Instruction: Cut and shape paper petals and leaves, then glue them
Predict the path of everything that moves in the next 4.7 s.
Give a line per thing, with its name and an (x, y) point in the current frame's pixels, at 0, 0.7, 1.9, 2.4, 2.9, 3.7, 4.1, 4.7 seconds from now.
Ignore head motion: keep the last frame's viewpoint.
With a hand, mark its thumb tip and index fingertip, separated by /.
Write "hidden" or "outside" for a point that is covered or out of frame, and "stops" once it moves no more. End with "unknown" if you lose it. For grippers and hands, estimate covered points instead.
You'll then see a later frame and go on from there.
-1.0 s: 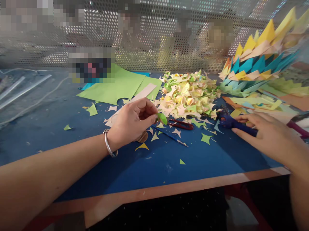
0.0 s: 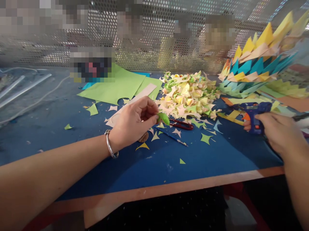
small green paper leaf: (164, 118) (166, 122) (163, 122) (164, 123) (164, 124) (164, 126) (165, 126) (165, 120)
blue hot glue gun: (254, 114) (208, 131) (194, 140) (193, 139) (194, 138) (196, 139) (202, 138) hidden
left hand: (160, 119)/(157, 115) (158, 123)/(159, 122) (159, 125)/(160, 124) (158, 125)/(160, 123) (157, 126)/(160, 124) (156, 127)/(160, 124) (158, 127)/(160, 124) (158, 122)/(157, 120)
right hand: (253, 119)/(251, 122) (202, 141)/(205, 143) (192, 146)/(194, 148) (191, 146)/(193, 147) (192, 146)/(196, 149) (193, 145)/(196, 147) (197, 144)/(200, 146) unknown

